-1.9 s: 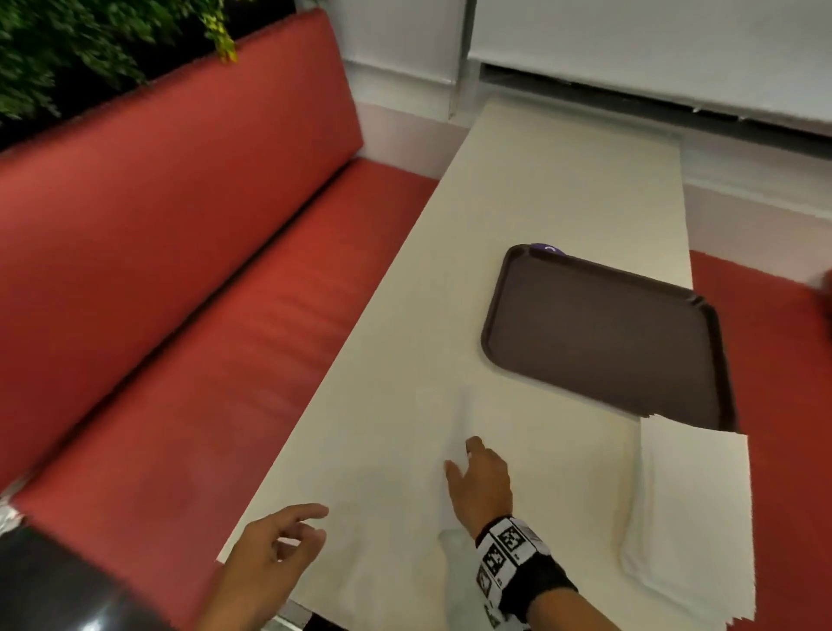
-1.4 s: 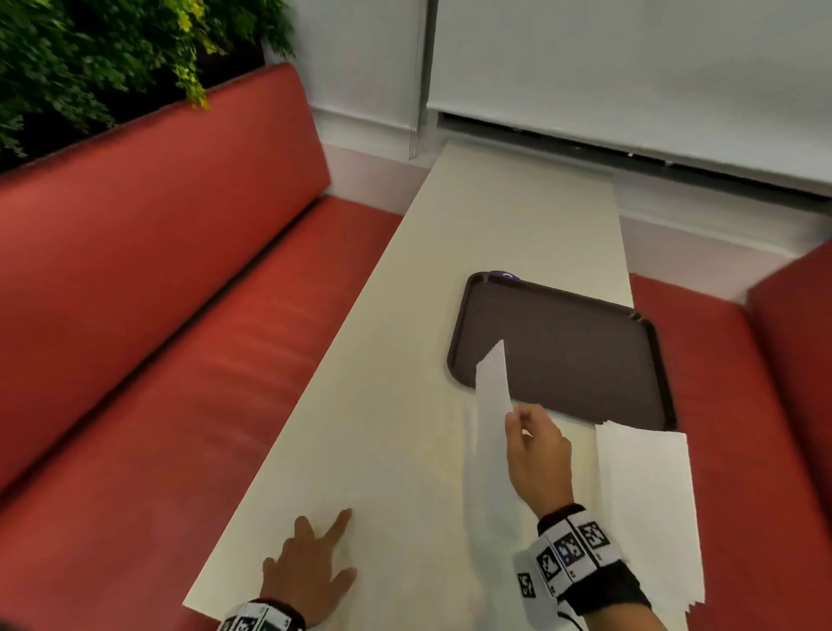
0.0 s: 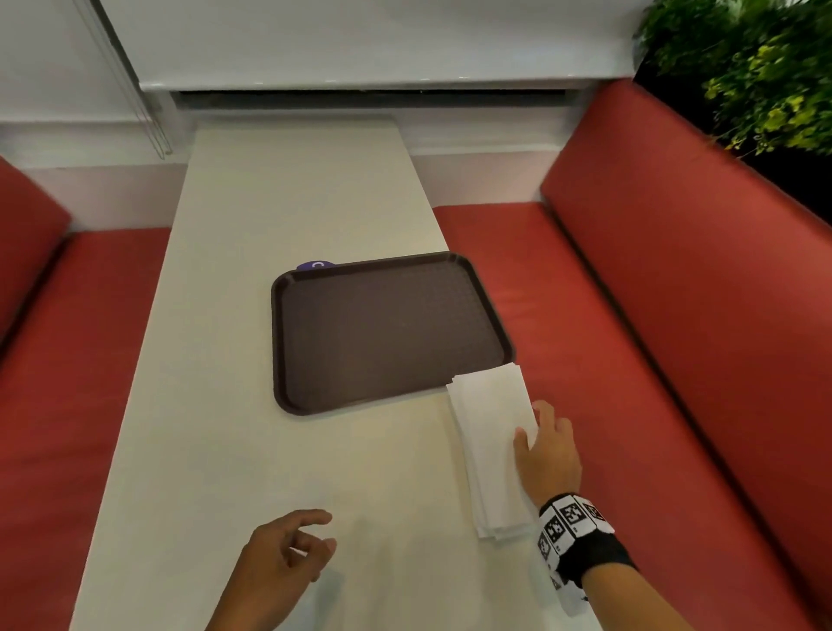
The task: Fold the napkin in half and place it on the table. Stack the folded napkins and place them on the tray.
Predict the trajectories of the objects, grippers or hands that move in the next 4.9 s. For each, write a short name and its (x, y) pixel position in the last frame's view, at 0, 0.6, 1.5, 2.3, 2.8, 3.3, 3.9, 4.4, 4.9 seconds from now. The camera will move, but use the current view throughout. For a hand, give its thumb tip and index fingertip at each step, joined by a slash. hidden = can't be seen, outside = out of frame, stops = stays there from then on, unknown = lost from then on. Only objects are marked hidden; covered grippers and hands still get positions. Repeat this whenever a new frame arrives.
white paper napkin: hidden hidden (234, 594) (304, 436) (314, 409) (318, 456) (427, 489) (512, 443) (508, 448)
left hand: (334, 545)/(334, 525) (248, 626)/(224, 599) outside (209, 453)/(258, 441) (218, 419)/(237, 384) (183, 411)/(189, 427) (374, 398)/(392, 390) (483, 373)/(487, 378) (485, 390)/(463, 367)
right hand: (524, 431)/(533, 413) (433, 470)/(439, 439) (272, 552)/(295, 518) (329, 387)/(320, 349) (396, 382)/(377, 362) (430, 424)/(427, 409) (473, 488)/(473, 484) (543, 458)/(545, 467) (532, 433)/(565, 427)

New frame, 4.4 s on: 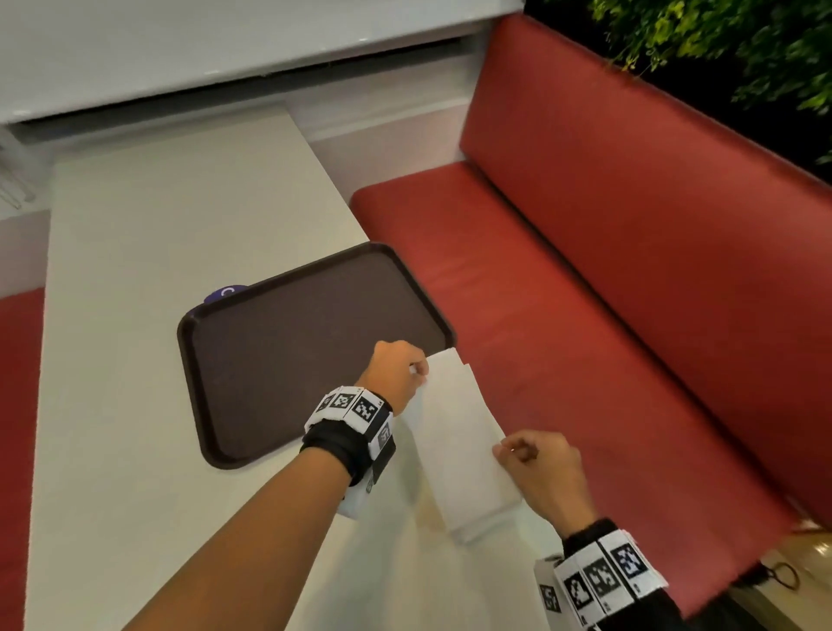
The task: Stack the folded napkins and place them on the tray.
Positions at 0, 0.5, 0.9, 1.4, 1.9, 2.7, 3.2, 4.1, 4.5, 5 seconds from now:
stack of white napkins: (465, 449) (465, 449) (454, 440) (448, 444) (250, 449) hidden hidden outside outside outside
left hand: (418, 372)/(424, 376) (426, 387)/(401, 368) (457, 425)/(434, 437) (451, 440)/(431, 431) (268, 453)/(274, 401) outside/(34, 481) unknown
right hand: (495, 446)/(497, 457) (481, 421)/(516, 402) (450, 418)/(467, 425) (448, 442)/(454, 410) (417, 487)/(410, 394) (411, 618)/(296, 515) unknown

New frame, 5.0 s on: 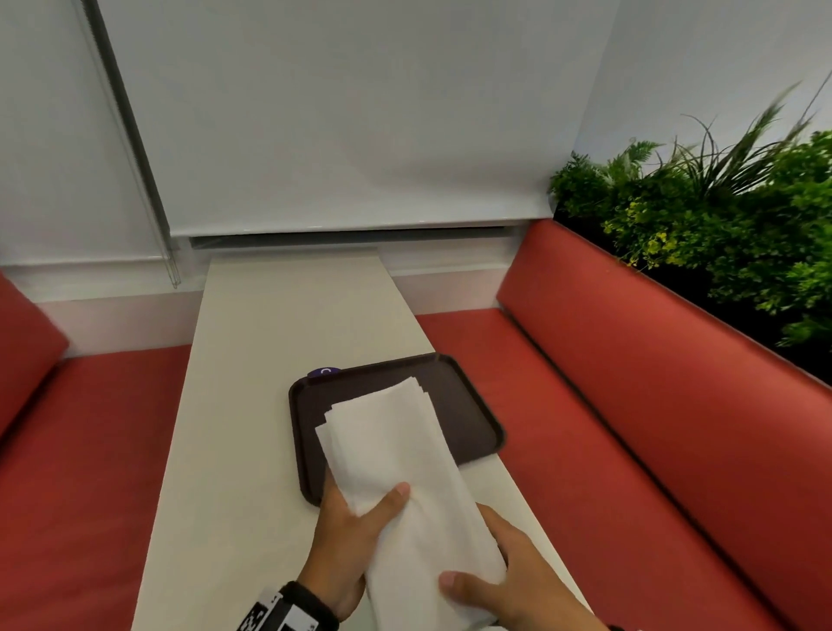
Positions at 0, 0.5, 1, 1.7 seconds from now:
stack of white napkins: (410, 505) (445, 391) (450, 384) (448, 383)
left hand: (410, 485)/(369, 442) (440, 377)/(423, 358) (439, 375)/(426, 356) (451, 393)/(447, 376)
right hand: (437, 583)/(442, 503) (474, 405)/(470, 402) (471, 393)/(473, 379) (479, 407)/(475, 391)

